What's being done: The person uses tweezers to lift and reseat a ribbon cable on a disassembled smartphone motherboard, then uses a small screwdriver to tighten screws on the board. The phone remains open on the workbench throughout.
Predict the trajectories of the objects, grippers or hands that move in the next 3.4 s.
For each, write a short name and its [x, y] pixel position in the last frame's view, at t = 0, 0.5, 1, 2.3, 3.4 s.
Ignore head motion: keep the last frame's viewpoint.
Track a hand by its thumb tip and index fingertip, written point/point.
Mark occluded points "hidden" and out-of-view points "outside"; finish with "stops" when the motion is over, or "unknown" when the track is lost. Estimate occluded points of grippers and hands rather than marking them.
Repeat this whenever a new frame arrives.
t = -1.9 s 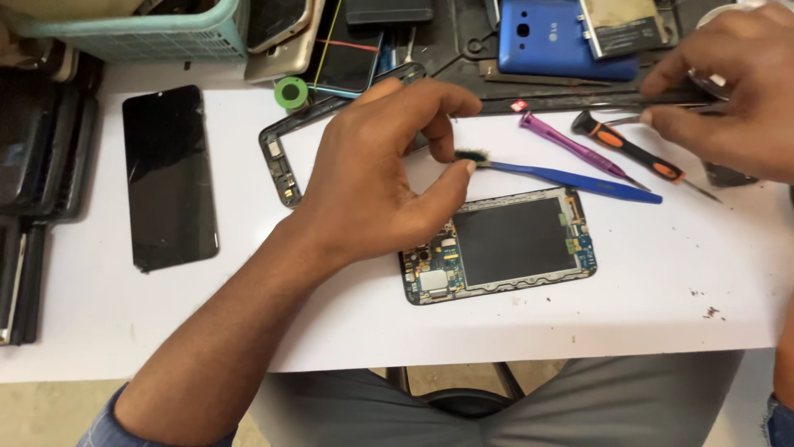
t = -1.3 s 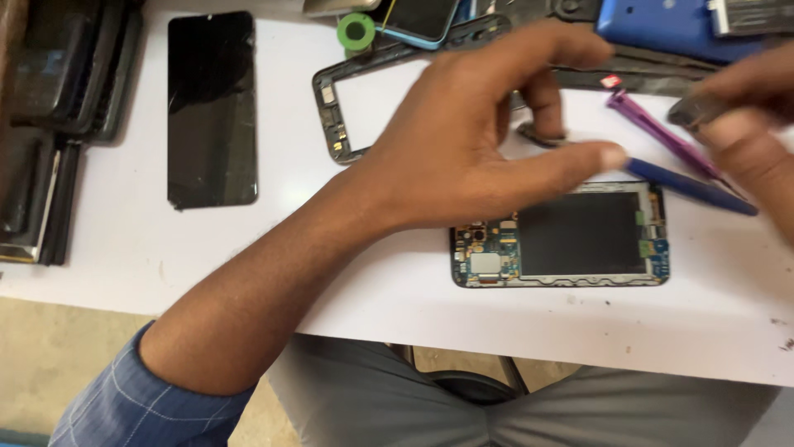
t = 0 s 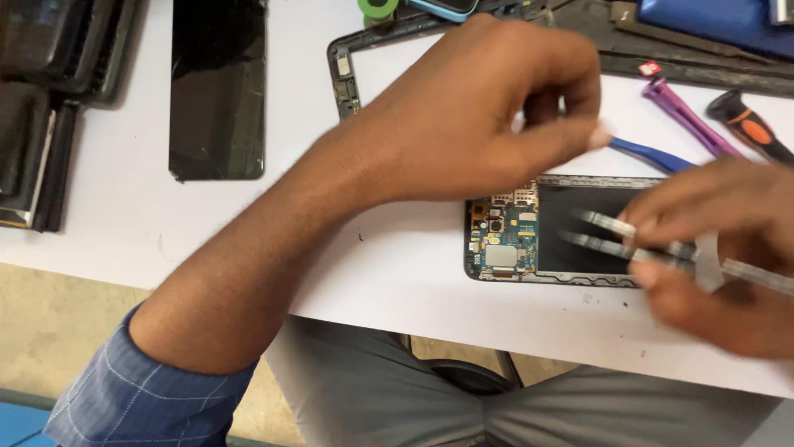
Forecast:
curved metal tweezers: [689, 257] [617, 327] [626, 331] [639, 334] [635, 322]
left hand: [599, 155]/[584, 130] [489, 214]/[492, 183] [500, 220]/[511, 184] [515, 224]/[525, 185] [516, 228]/[527, 185]
right hand: [635, 261]/[654, 213] [567, 317]/[590, 288] [570, 323]/[596, 297] [584, 323]/[605, 302] [588, 324]/[607, 298]

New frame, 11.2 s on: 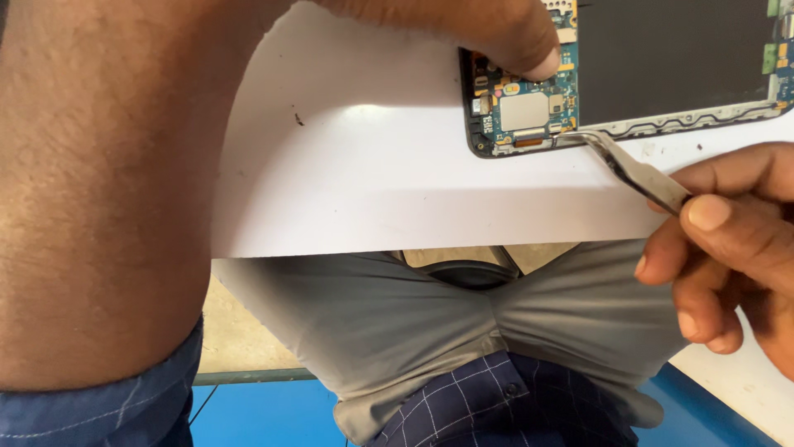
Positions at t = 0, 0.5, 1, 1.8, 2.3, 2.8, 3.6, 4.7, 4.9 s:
curved metal tweezers: [664, 191] [666, 198] [653, 201] [635, 199] [636, 199] [632, 196] [633, 199] [634, 201] [638, 204]
right hand: [714, 199]/[682, 201] [714, 209]/[677, 213] [704, 212]/[670, 209] [680, 205]/[643, 212] [683, 203]/[645, 212] [681, 203]/[640, 212] [674, 211]/[646, 213] [677, 210]/[646, 217] [682, 213]/[655, 215]

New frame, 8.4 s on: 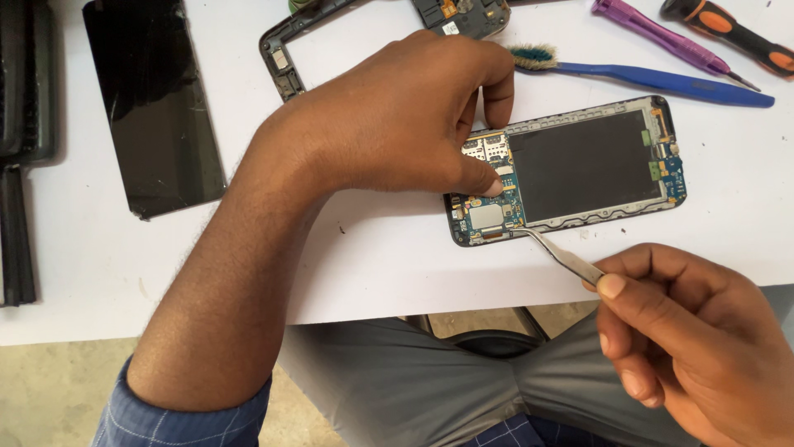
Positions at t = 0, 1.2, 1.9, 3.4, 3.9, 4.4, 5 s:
curved metal tweezers: [592, 274] [592, 274] [595, 282] [614, 249] [618, 245] [624, 256] [610, 263]
right hand: [620, 280]/[604, 287] [619, 282]/[603, 289] [622, 289]/[610, 296] [626, 257]/[613, 231] [631, 254]/[621, 229] [647, 265]/[635, 258] [634, 269]/[624, 269]

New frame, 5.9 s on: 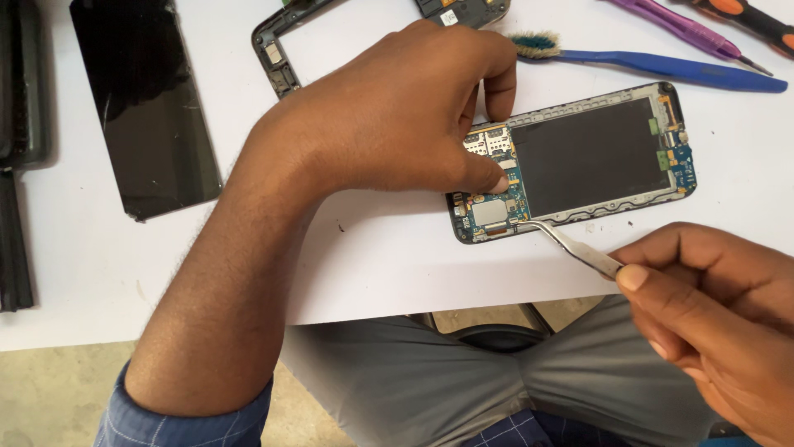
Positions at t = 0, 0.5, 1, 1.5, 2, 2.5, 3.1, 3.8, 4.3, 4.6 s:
curved metal tweezers: [609, 267] [600, 270] [587, 282] [585, 283] [587, 281] [593, 280] [598, 280] [595, 282] [587, 275] [589, 277]
right hand: [641, 272]/[621, 272] [630, 278]/[613, 282] [612, 292]/[607, 302] [610, 294]/[600, 301] [612, 289]/[602, 302] [616, 288]/[609, 300] [618, 290]/[610, 298] [618, 292]/[610, 294] [615, 279]/[600, 295] [612, 282]/[600, 296]

